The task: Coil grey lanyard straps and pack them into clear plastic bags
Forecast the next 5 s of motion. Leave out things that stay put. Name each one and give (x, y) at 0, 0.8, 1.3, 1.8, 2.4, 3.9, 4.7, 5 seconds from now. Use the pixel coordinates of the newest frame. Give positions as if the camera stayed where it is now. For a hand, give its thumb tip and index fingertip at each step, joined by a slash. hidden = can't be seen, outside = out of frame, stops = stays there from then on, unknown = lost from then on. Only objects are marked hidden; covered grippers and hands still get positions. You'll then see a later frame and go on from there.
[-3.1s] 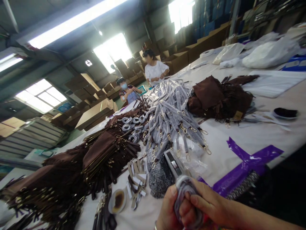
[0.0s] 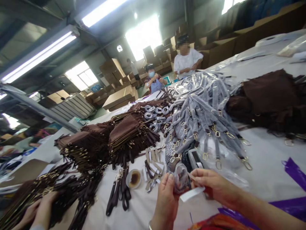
grey plastic-sleeved strap with gold clasp: (181, 178) (202, 178) (196, 177) (195, 179) (194, 178) (193, 197) (194, 202) (192, 199)
small white paper band: hidden hidden (187, 174) (188, 173) (183, 178) (192, 196) (197, 200) (194, 197)
left hand: (173, 174)/(176, 174) (206, 192)/(211, 198) (197, 192)/(202, 195) (194, 192)/(195, 194) (193, 188)/(194, 195) (200, 205)/(199, 212) (201, 209)/(199, 214) (198, 205)/(195, 211)

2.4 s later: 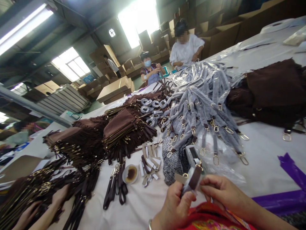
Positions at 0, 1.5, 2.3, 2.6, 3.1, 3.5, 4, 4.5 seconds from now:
grey plastic-sleeved strap with gold clasp: (192, 180) (191, 199) (192, 203) (190, 201) (193, 191) (182, 183) (183, 180) (181, 175)
small white paper band: (181, 179) (190, 197) (195, 201) (192, 199) (191, 192) (181, 187) (182, 185) (186, 180)
left hand: (191, 192)/(192, 197) (198, 208)/(196, 215) (199, 211)/(197, 216) (196, 207)/(193, 213) (192, 197)/(192, 204) (185, 189)/(185, 194) (185, 186)/(186, 194) (187, 183)/(187, 190)
right hand: (198, 188)/(197, 192) (194, 198)/(198, 207) (198, 197)/(201, 205) (200, 208)/(203, 211) (206, 191)/(200, 188) (212, 179)/(208, 183) (212, 191)/(213, 199) (207, 200)/(213, 211)

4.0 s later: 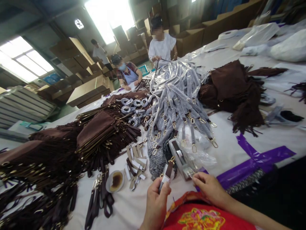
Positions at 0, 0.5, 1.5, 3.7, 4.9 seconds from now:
small white paper band: (165, 181) (169, 174) (172, 177) hidden hidden
left hand: (168, 181)/(170, 188) (169, 178)/(170, 184) (171, 183)/(174, 186) (146, 125)/(146, 127) (141, 107)/(149, 111)
right hand: (192, 177)/(194, 185) (188, 188)/(194, 196) (173, 179)/(181, 186) unknown

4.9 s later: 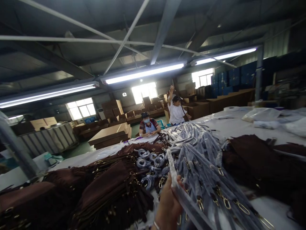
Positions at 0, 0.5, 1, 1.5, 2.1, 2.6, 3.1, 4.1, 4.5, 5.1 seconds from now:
grey plastic-sleeved strap with gold clasp: (180, 190) (177, 212) outside outside outside outside outside outside outside outside
left hand: (170, 172)/(178, 178) (162, 176)/(164, 180) outside outside unknown

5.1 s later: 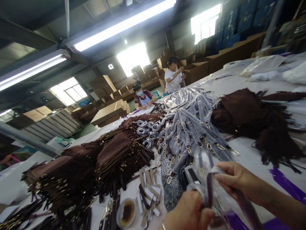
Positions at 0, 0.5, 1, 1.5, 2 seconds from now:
grey plastic-sleeved strap with gold clasp: (202, 190) (184, 176) (189, 178) (206, 215) (188, 208)
left hand: (209, 211)/(212, 204) (164, 163)/(176, 169) (200, 190)/(193, 184) (199, 205)/outside (171, 191)/(183, 220)
right hand: (214, 178)/(219, 185) (199, 197)/(194, 189) (207, 186)/(210, 203) (211, 198)/(219, 202) (190, 201)/(185, 194)

